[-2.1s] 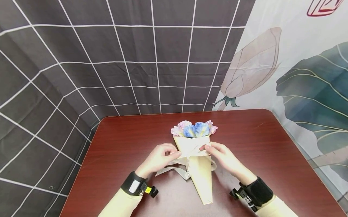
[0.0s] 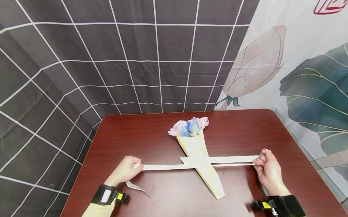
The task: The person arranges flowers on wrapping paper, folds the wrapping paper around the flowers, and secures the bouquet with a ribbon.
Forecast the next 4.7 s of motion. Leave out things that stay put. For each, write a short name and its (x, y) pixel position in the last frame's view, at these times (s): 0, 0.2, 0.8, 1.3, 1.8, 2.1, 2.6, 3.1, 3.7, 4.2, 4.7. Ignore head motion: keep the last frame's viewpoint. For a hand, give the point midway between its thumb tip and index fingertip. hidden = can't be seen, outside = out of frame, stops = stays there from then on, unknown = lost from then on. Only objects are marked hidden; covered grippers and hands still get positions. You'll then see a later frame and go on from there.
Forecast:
flower bouquet wrapped in yellow paper: (197, 151) (198, 150) (190, 151) (191, 152) (191, 152) (191, 152) (188, 152) stops
white ribbon: (200, 164) (200, 163) (195, 166) (195, 166) (195, 165) (195, 165) (195, 166) stops
left hand: (139, 169) (138, 169) (137, 165) (184, 166) (185, 167) (183, 168) (173, 172) (167, 167) (166, 166) (166, 166) (176, 158)
right hand: (270, 151) (273, 151) (274, 151) (211, 170) (209, 168) (212, 167) (224, 166) (228, 169) (228, 171) (222, 174) (214, 171)

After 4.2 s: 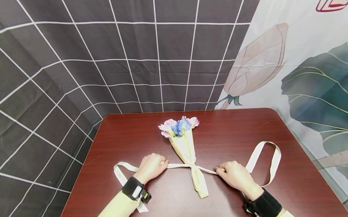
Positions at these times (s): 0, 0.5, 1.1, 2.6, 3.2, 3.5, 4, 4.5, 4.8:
left hand: (166, 165) (176, 157) (186, 162) (165, 167) (153, 168) (166, 163) (188, 153) (189, 152) (191, 150)
right hand: (222, 173) (214, 171) (208, 177) (214, 176) (216, 176) stops

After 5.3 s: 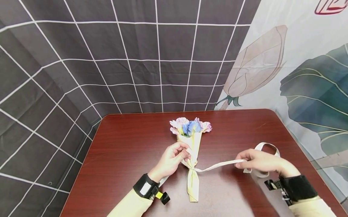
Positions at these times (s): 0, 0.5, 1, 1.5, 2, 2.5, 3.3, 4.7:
white ribbon: (192, 168) (194, 165) (195, 162) (194, 160) (193, 160) (192, 159) (170, 163) (192, 162)
left hand: (192, 153) (197, 158) (198, 156) (201, 159) (202, 160) (203, 162) (202, 164) (195, 155)
right hand: (240, 168) (226, 140) (204, 131) (189, 124) (177, 109) (158, 114) (153, 152) (174, 187)

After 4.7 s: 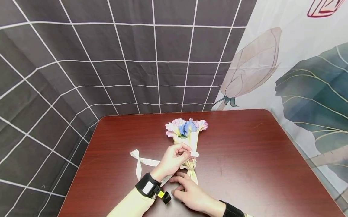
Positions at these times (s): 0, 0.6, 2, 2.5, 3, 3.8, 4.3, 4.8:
left hand: (193, 155) (193, 155) (190, 152) (187, 149) (189, 149) (189, 150) stops
right hand: (172, 188) (170, 179) (198, 207) (232, 200) (221, 203) (189, 188) (200, 194) (206, 191)

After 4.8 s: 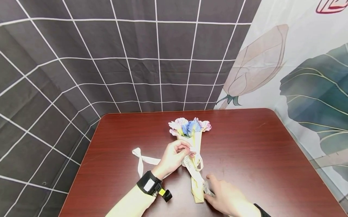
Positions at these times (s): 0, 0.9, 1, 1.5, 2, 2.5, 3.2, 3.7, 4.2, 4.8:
right hand: (207, 191) (168, 201) (170, 194) (181, 169) (180, 170) (185, 181) (194, 182) (212, 183) (230, 182) (258, 176)

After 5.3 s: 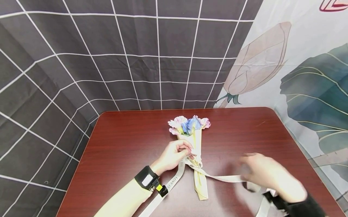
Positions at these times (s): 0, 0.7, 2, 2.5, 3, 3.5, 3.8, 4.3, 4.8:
left hand: (194, 152) (195, 153) (199, 157) (199, 157) (199, 158) (198, 155) (198, 154) (201, 154) (201, 151)
right hand: (238, 172) (212, 172) (204, 160) (206, 164) (204, 162) (206, 161) (205, 158) (205, 157) (205, 162)

